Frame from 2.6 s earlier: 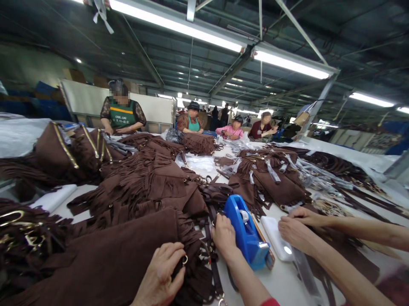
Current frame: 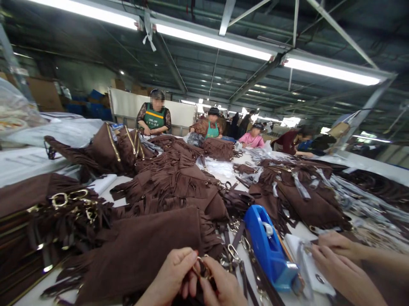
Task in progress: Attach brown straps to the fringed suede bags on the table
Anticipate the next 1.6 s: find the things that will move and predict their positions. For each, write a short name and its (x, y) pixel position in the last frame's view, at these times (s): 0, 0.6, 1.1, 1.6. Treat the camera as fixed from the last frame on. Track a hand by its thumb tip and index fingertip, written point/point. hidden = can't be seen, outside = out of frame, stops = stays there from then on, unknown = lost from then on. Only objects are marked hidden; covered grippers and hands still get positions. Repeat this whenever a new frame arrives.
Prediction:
brown strap with gold clasps: (204, 272) (200, 292) (212, 290) (215, 269)
left hand: (201, 248)/(199, 272) (201, 272)/(201, 276) (202, 269)/(207, 258) (201, 261)/(204, 262)
right hand: (206, 279)/(198, 266) (206, 293)/(197, 270) (217, 292)/(209, 286) (220, 267)/(213, 268)

